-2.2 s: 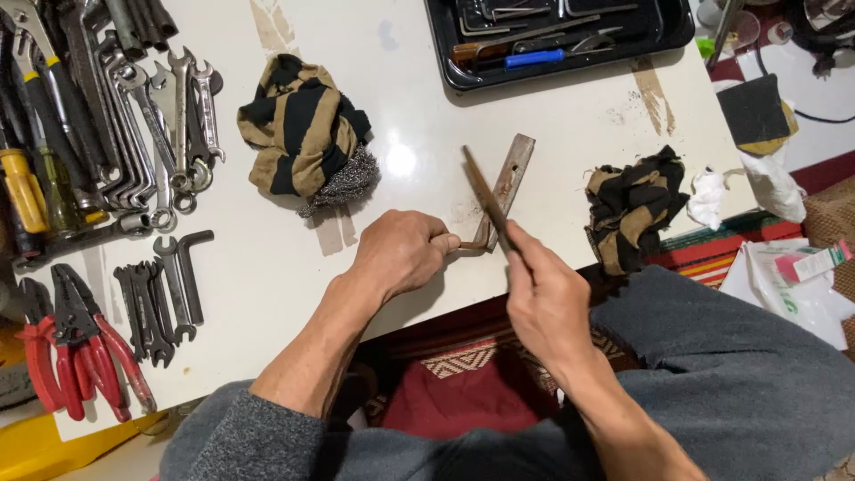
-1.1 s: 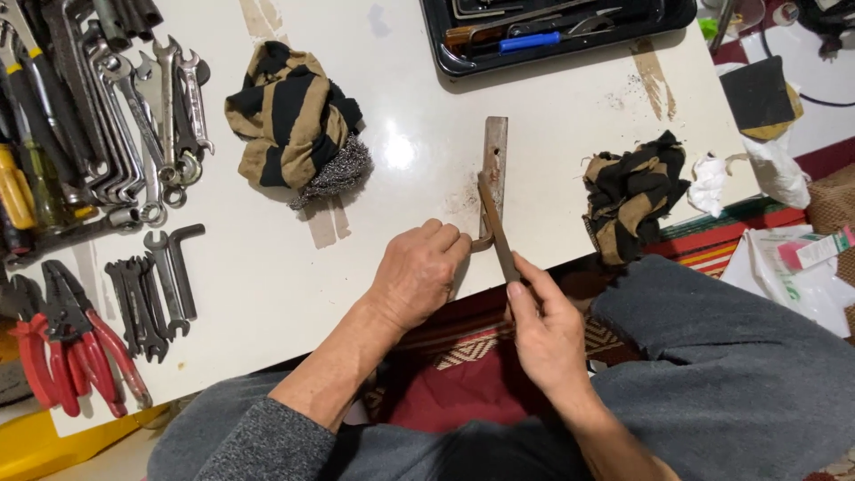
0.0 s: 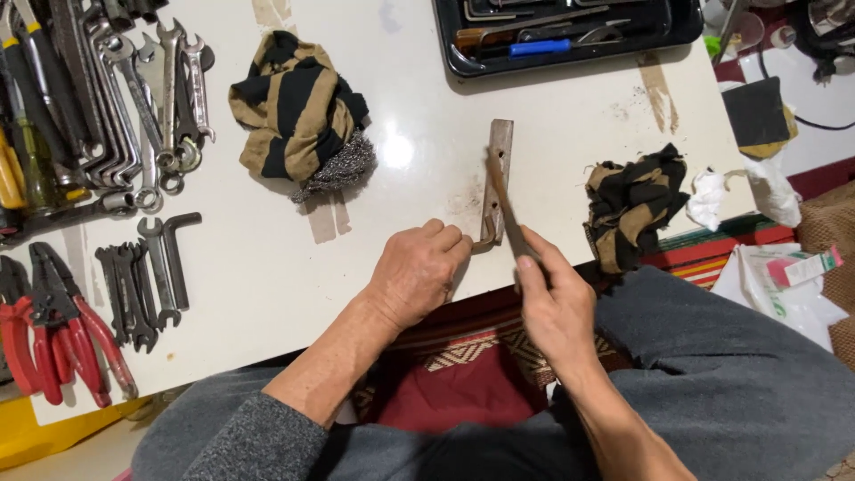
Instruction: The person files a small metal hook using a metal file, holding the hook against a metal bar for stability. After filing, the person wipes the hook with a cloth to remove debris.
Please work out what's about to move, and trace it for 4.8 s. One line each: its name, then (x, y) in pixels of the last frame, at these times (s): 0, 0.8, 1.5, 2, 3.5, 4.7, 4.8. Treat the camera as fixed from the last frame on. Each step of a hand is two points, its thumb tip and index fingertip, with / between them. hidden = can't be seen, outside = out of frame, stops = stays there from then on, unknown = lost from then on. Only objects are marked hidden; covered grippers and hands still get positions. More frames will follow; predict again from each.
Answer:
rusty flat metal file: (512, 223) (532, 245) (505, 248) (505, 235) (489, 189) (489, 187) (475, 199)
small rusty bent metal hook: (481, 244) (483, 240) (483, 227) (489, 242) (489, 215) (480, 214) (487, 205)
left hand: (460, 252)/(462, 247) (467, 242)/(469, 235) (476, 239)/(482, 229) (486, 252)/(489, 245) (486, 236)/(494, 223) (474, 234)/(491, 230) (473, 233)/(491, 229)
right hand: (524, 266)/(523, 232) (541, 300)/(541, 263) (522, 302)/(526, 264) (522, 290)/(524, 250) (517, 260)/(516, 219) (507, 259)/(506, 215) (498, 268)/(496, 228)

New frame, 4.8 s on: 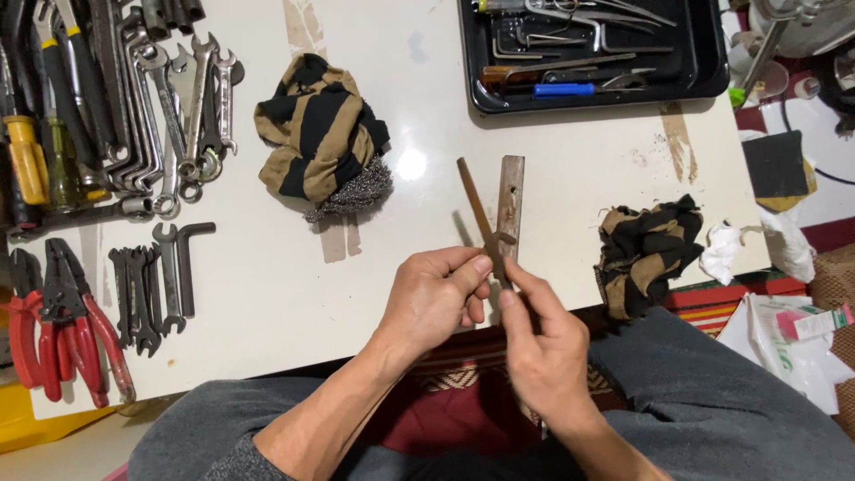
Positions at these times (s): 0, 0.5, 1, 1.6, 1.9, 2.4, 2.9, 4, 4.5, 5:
rusty flat metal file: (486, 232) (483, 231) (485, 230) (514, 207) (509, 226) (517, 218) (509, 245) (501, 242) (503, 233) (523, 278)
small rusty bent metal hook: (497, 239) (496, 241) (494, 242) (497, 249) (491, 246) (495, 251) (487, 244) (484, 246) (486, 252) (494, 273)
left hand: (482, 266)/(500, 263) (483, 267)/(498, 260) (483, 270)/(496, 258) (486, 272)/(503, 258) (480, 270)/(497, 261) (482, 275)/(499, 261) (474, 269)/(490, 244) (456, 268)/(480, 251) (455, 281)/(484, 260) (477, 284)/(482, 277)
right hand: (504, 303)/(505, 263) (498, 302)/(499, 261) (502, 299)/(503, 256) (519, 274)/(525, 235) (513, 294)/(514, 252) (524, 280)/(520, 240) (520, 310)/(512, 268) (520, 301)/(508, 265) (523, 286)/(508, 255) (533, 335)/(536, 299)

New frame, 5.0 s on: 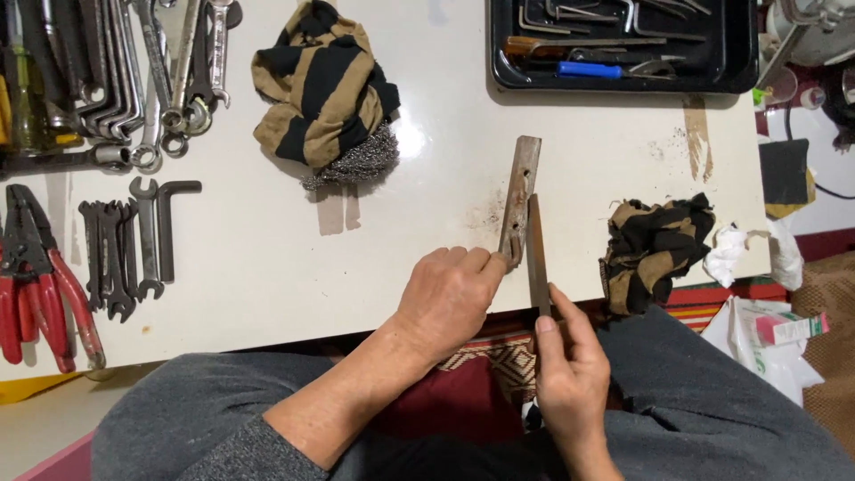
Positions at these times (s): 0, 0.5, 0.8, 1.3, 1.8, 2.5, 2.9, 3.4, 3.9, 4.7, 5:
rusty flat metal file: (538, 267) (530, 291) (525, 274) (521, 273) (525, 275) (525, 252) (521, 258) (522, 260) (522, 244) (524, 258) (521, 272)
right hand: (544, 327)/(549, 290) (532, 354)/(538, 316) (531, 336)/(536, 297) (526, 333)/(534, 296) (530, 331)/(536, 292) (535, 304)/(532, 271) (530, 311)/(529, 279) (530, 310)/(538, 274) (528, 299)/(536, 258) (521, 313)/(531, 277) (514, 332)/(526, 292)

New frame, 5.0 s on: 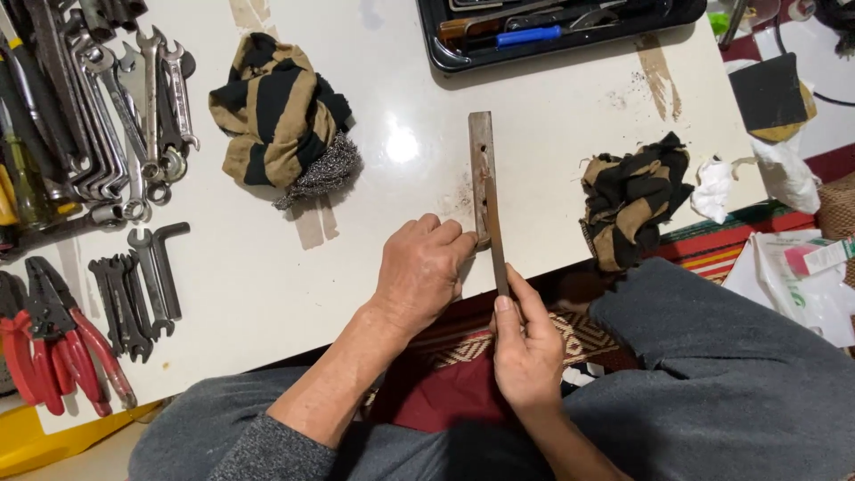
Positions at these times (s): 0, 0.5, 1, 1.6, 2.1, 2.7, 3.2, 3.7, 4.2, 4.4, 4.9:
flat metal bar with holes: (482, 175) (482, 175) (482, 175) (479, 173) (475, 173) (475, 173) (475, 173) (475, 173) (475, 173) (475, 173) (464, 174)
left hand: (467, 246)/(465, 248) (463, 251)/(467, 244) (465, 248)/(464, 249) (474, 250)/(477, 239) (475, 246)/(476, 240) (474, 245)/(476, 240) (474, 247)/(476, 241) (474, 247)/(473, 245) (477, 247)/(473, 247) (474, 249)/(474, 247) (481, 249)/(484, 244)
right hand: (500, 307)/(507, 268) (490, 298)/(500, 263) (485, 303)/(497, 268) (494, 310)/(505, 271) (485, 303)/(499, 263) (493, 297)/(503, 260) (488, 308)/(499, 272) (484, 306)/(498, 271) (489, 308)/(501, 272) (483, 300)/(497, 267) (480, 300)/(490, 266)

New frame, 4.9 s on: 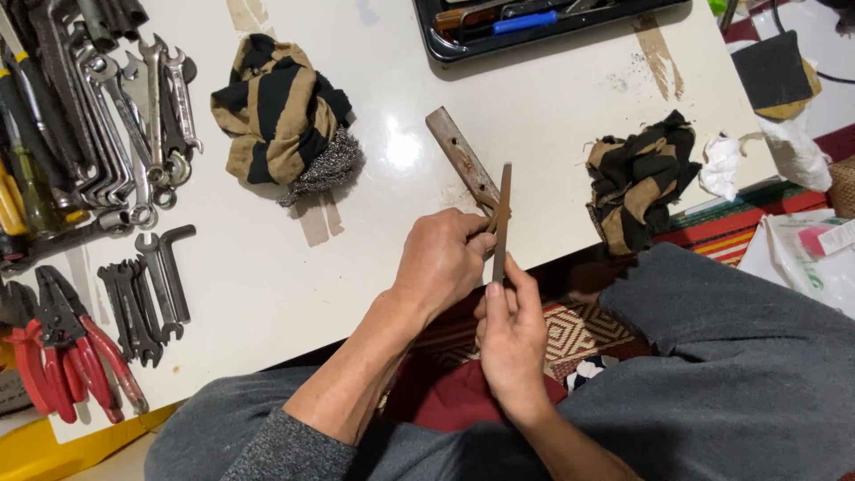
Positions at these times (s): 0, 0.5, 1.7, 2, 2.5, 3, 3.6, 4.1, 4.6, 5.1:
rusty flat metal file: (502, 234) (499, 250) (515, 223) (515, 214) (532, 232) (530, 226) (530, 231) (528, 221) (538, 209) (527, 238)
small rusty bent metal hook: (493, 222) (492, 221) (496, 221) (501, 219) (498, 221) (500, 220) (502, 224) (500, 221) (491, 217) (478, 200)
left hand: (487, 239)/(491, 234) (487, 240)/(490, 230) (486, 235)/(490, 234) (485, 233)/(487, 243) (483, 232)/(482, 249) (483, 232)/(483, 246) (483, 234)/(482, 249) (482, 233)/(484, 247) (479, 228)/(485, 234) (473, 222)/(471, 208)
right hand: (490, 291)/(498, 257) (487, 310)/(495, 274) (543, 276)/(539, 246) (546, 257)/(537, 231) (554, 273)/(545, 243) (562, 260)/(554, 231) (563, 280)/(553, 249) (558, 266)/(550, 238) (563, 256)/(555, 229) (552, 283)/(545, 251)

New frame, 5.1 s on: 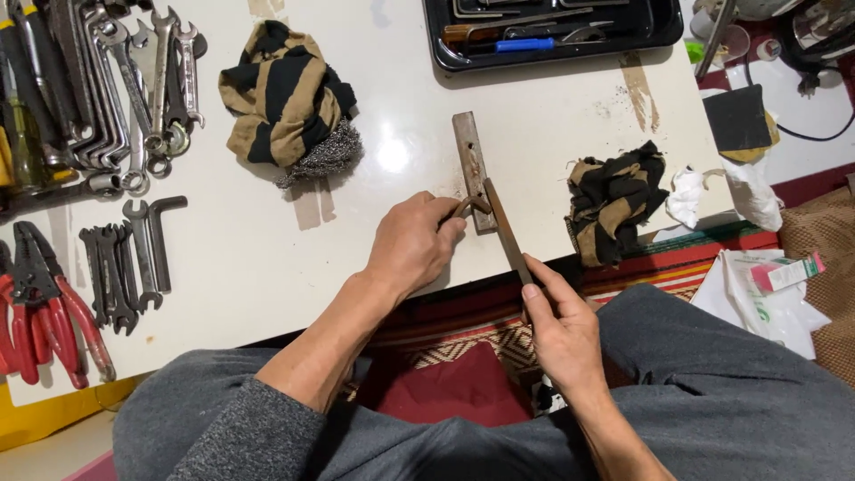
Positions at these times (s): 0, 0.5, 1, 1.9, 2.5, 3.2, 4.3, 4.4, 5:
rusty flat metal file: (510, 244) (508, 245) (496, 225) (518, 231) (512, 230) (511, 223) (520, 218) (527, 227) (515, 213)
left hand: (460, 223)/(459, 210) (461, 216)/(455, 218) (458, 217)/(454, 218) (457, 213)/(456, 219) (457, 216)/(457, 220) (460, 212)/(461, 223) stops
right hand: (529, 290)/(526, 259) (530, 295)/(528, 260) (520, 273)/(514, 243) (545, 277)/(538, 250) (535, 279)/(530, 248) (540, 264)/(532, 238) (557, 247)/(541, 226) (563, 258)/(546, 235) (554, 239)/(534, 216)

